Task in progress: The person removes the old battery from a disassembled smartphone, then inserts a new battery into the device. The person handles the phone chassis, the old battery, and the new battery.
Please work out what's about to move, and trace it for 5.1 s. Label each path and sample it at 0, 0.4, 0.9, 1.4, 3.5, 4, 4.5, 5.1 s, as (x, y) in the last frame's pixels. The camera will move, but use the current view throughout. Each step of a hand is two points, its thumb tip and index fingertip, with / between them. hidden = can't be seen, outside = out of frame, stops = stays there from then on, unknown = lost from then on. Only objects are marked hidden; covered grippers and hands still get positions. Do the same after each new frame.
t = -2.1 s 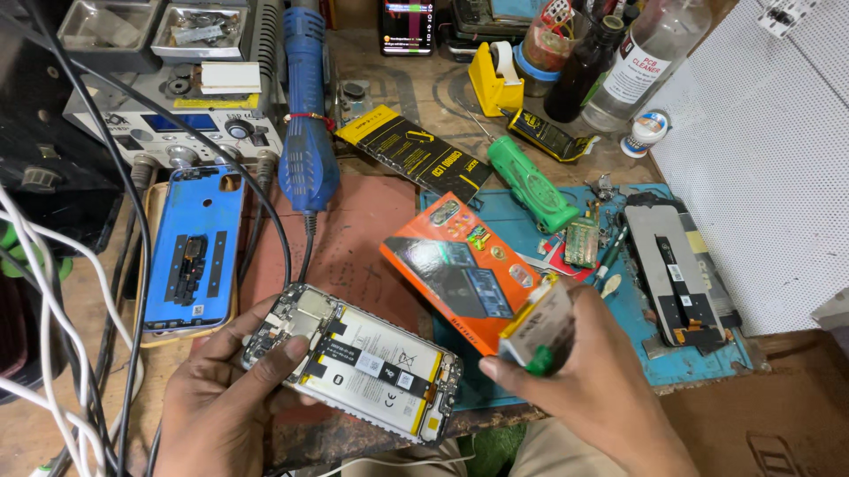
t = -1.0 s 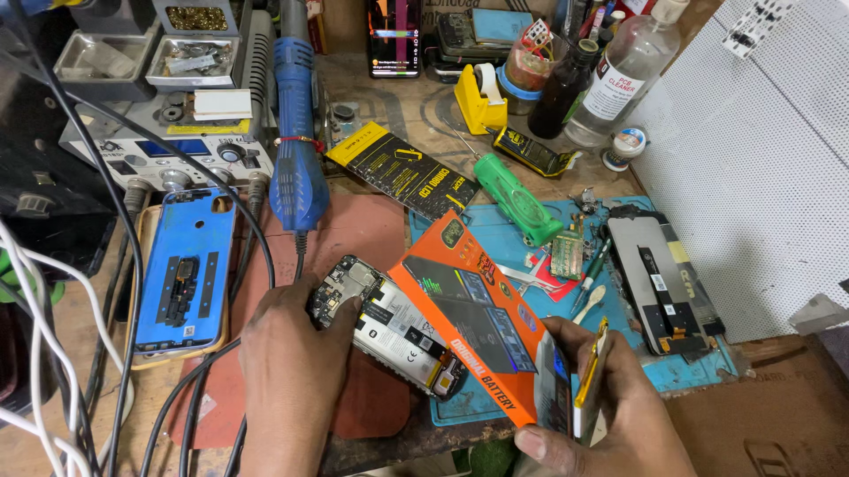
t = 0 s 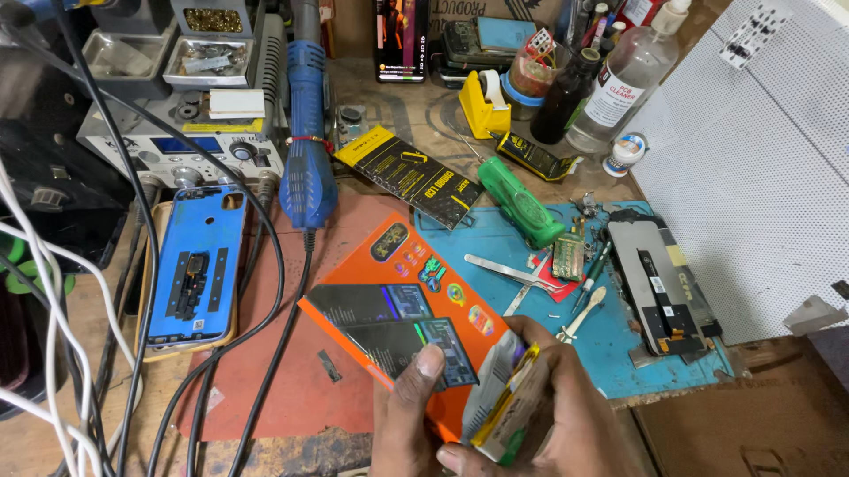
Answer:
orange battery box: (409, 325) (404, 363) (394, 358) (387, 374) hidden hidden hidden hidden
white phone battery with yellow edges: (511, 405) (596, 460) (451, 357) (418, 377) hidden hidden hidden hidden
left hand: (427, 361)/(433, 309) (379, 373)/(436, 310) (355, 392)/(425, 308) (294, 434)/(380, 300) (388, 350)/(360, 299) unknown
right hand: (461, 450)/(509, 329) (491, 444)/(502, 366) (447, 384)/(498, 311) (514, 444)/(527, 393) unknown

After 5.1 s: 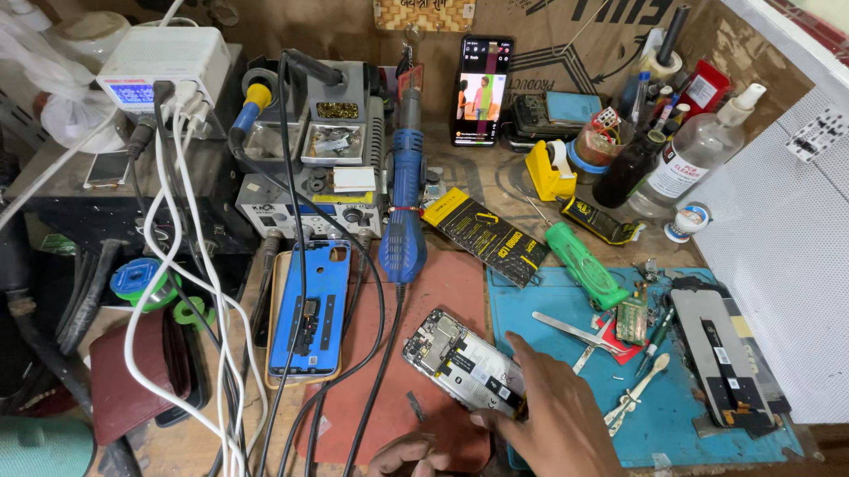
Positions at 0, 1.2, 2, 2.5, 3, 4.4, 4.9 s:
disassembled smartphone chassis: (466, 364) (501, 389) (509, 398) stops
left hand: (435, 438)/(430, 428) (493, 404)/(491, 379) (506, 419)/(503, 390) (511, 426)/(508, 398) (512, 425)/(506, 392) (520, 421)/(514, 391) (508, 418)/(507, 391)
right hand: (481, 416)/(514, 328) (533, 379)/(516, 376) (526, 365)/(510, 346) (526, 364)/(510, 347) (517, 363)/(513, 345) (545, 380)/(536, 286) (623, 386)/(597, 291)

